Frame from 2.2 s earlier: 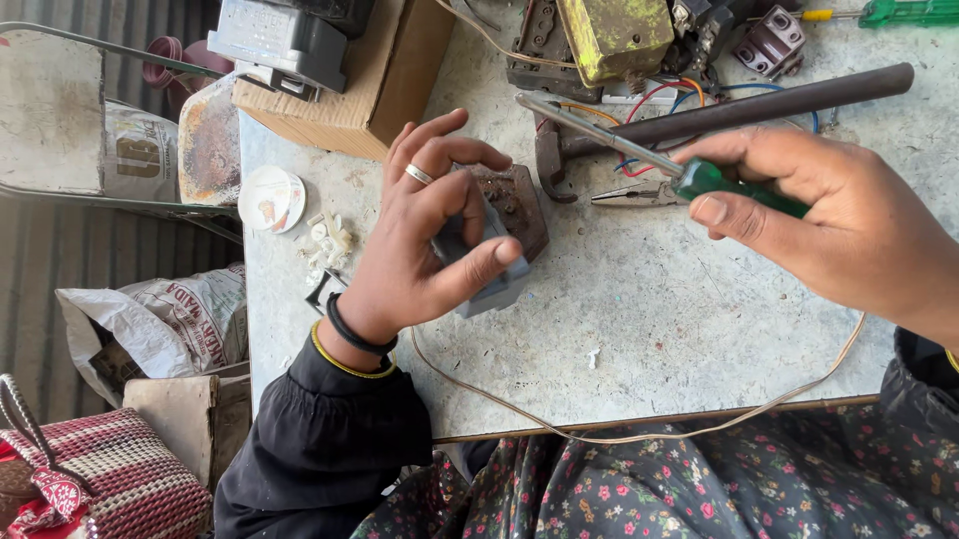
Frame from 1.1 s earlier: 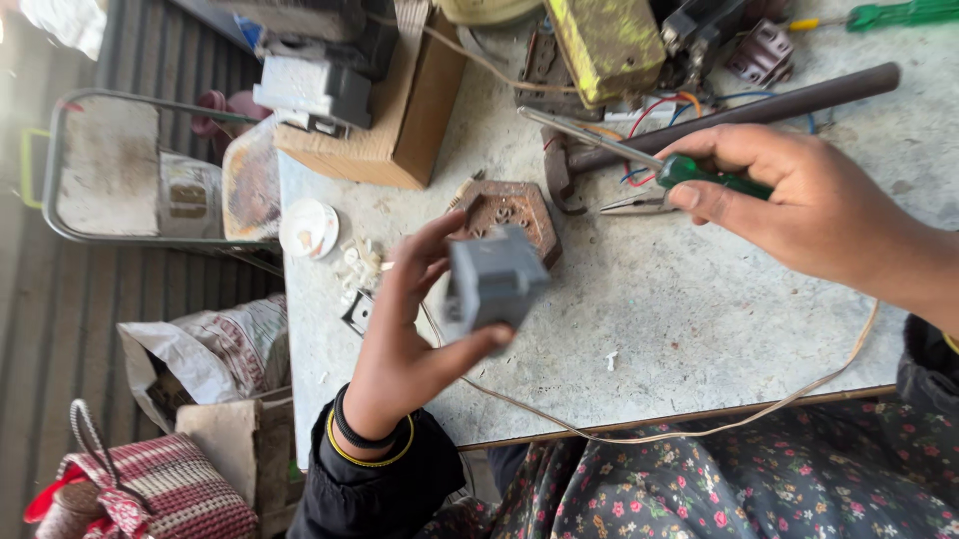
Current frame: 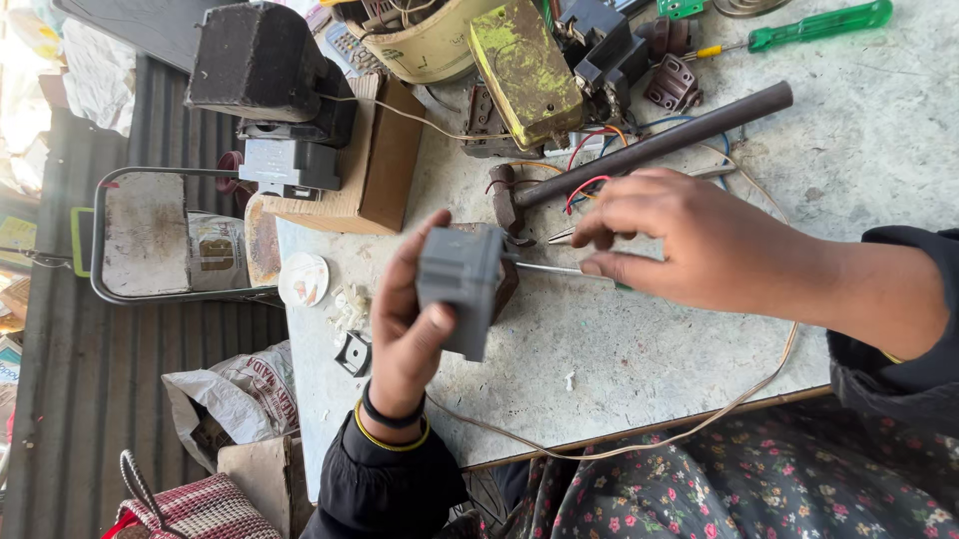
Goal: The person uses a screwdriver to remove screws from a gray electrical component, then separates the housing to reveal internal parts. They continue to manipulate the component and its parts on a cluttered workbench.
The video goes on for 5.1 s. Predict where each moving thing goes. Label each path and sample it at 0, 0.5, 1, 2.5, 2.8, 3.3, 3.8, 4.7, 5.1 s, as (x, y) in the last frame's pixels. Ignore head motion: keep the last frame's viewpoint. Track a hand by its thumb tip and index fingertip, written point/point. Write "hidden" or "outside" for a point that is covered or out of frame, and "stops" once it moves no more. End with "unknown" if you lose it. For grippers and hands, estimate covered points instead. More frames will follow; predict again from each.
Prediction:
gray plastic electrical component box: (460, 284) (534, 304) (562, 315) (547, 320) (551, 330) (560, 334) (561, 327) (449, 288) (419, 261)
large screwdriver with dark green handle: (599, 273) (650, 261) (650, 261) (650, 261) (650, 261) (650, 261) (650, 261) (598, 271) (594, 200)
left hand: (448, 310)/(436, 220) (537, 365)/(502, 255) (562, 358)/(525, 284) (587, 331)/(541, 249) (587, 348)/(554, 272) (590, 377)/(543, 282) (593, 357)/(551, 252) (451, 346)/(448, 216) (352, 263)/(422, 214)
right hand: (590, 276)/(581, 235) (591, 255)/(560, 260) (602, 270)/(575, 265) (603, 323)/(591, 297) (604, 312)/(576, 279) (621, 354)/(552, 276) (621, 343)/(561, 270) (641, 304)/(627, 231) (651, 218)/(619, 170)

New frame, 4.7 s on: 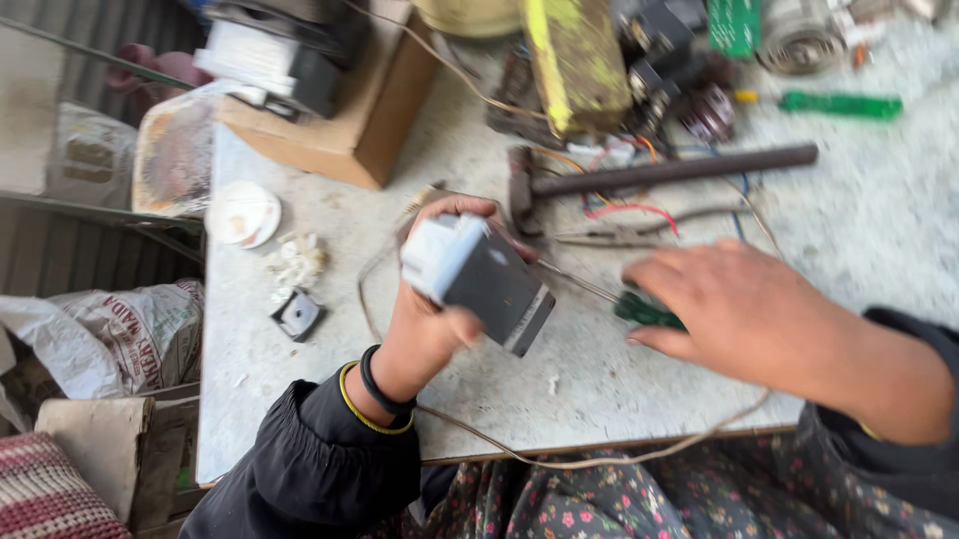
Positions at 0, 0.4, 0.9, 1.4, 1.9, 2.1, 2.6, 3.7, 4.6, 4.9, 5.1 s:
gray plastic electrical component box: (479, 281) (430, 242) (433, 275) (428, 276) (430, 257) (435, 257) (433, 256) (430, 256) (433, 254) (425, 254) (424, 255)
large screwdriver with dark green handle: (620, 302) (652, 232) (642, 250) (633, 256) (629, 250) (631, 254) (627, 252) (627, 255) (626, 251) (618, 248) (614, 258)
left hand: (480, 346)/(487, 203) (357, 223)/(444, 193) (377, 261)/(449, 176) (387, 278)/(442, 179) (444, 284)/(441, 178) (450, 283)/(446, 180) (447, 281)/(444, 178) (450, 287)/(441, 177) (451, 285)/(440, 174) stops
right hand: (633, 345)/(635, 271) (683, 264)/(660, 210) (690, 276)/(658, 227) (685, 281)/(654, 234) (670, 280)/(653, 214) (658, 284)/(659, 227) (655, 278)/(657, 221) (652, 284)/(652, 225) (657, 274)/(659, 225) (654, 272)/(646, 222) (644, 284)/(645, 230)

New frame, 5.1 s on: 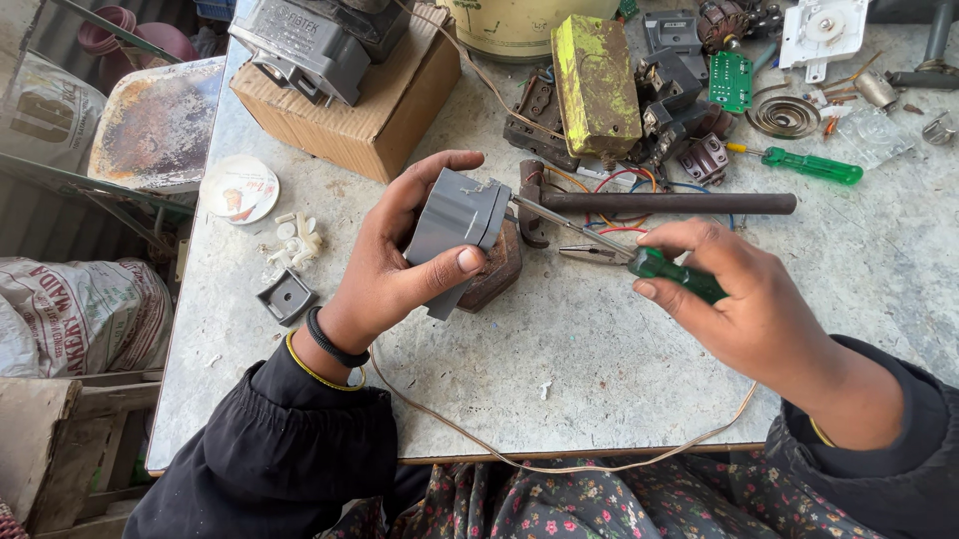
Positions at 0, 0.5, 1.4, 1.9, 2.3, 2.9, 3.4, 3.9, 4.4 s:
gray plastic electrical component box: (456, 232) (461, 233) (460, 242) (454, 260) (453, 272) (455, 281) (459, 249) (446, 274) (446, 276)
large screwdriver with dark green handle: (634, 258) (638, 249) (634, 258) (627, 268) (630, 281) (622, 294) (628, 283) (616, 310) (614, 312)
left hand: (480, 261)/(472, 160) (482, 262)/(474, 161) (476, 286)/(469, 175) (507, 325)/(461, 210) (510, 320)/(478, 227) (487, 310)/(493, 232) (485, 281)/(479, 210) (471, 276)/(469, 231) (473, 277)/(468, 235)
right hand: (643, 291)/(650, 243) (652, 279)/(655, 230) (655, 282)/(646, 239) (645, 299)/(647, 253) (646, 309)/(650, 267) (630, 329)/(629, 275) (635, 318)/(635, 264) (624, 350)/(616, 292) (618, 349)/(604, 291)

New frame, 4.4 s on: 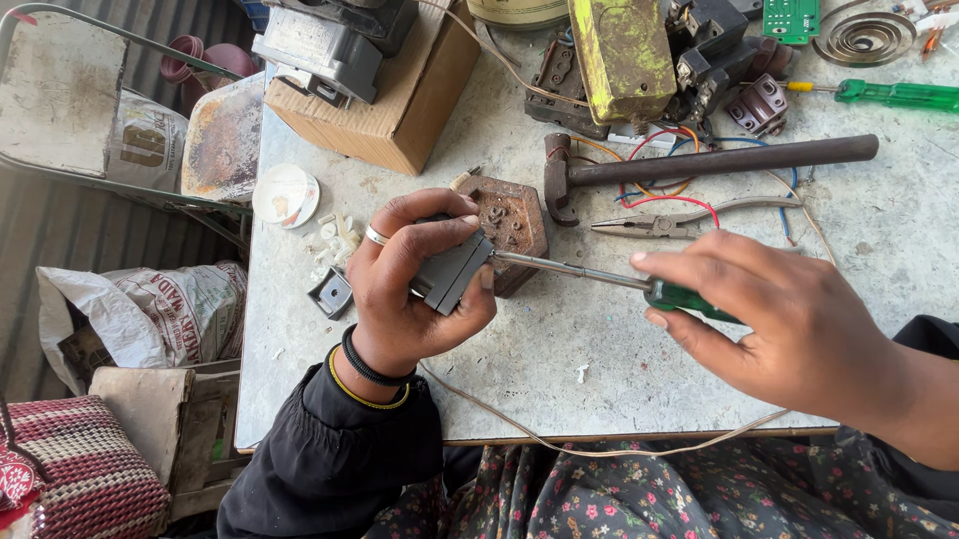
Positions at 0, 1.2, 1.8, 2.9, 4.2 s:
gray plastic electrical component box: (451, 269) (457, 200) (540, 255) (451, 227) (505, 245)
large screwdriver with dark green handle: (647, 287) (650, 238) (626, 255) (638, 300) (638, 256)
left hand: (482, 266)/(466, 225) (469, 230)/(486, 169) (538, 285)/(492, 177) (442, 245)/(461, 158) (490, 273)/(460, 138)
right hand: (656, 327)/(632, 265) (671, 267)/(661, 222) (645, 273)/(601, 249) (677, 332)/(633, 288) (669, 280)/(628, 247)

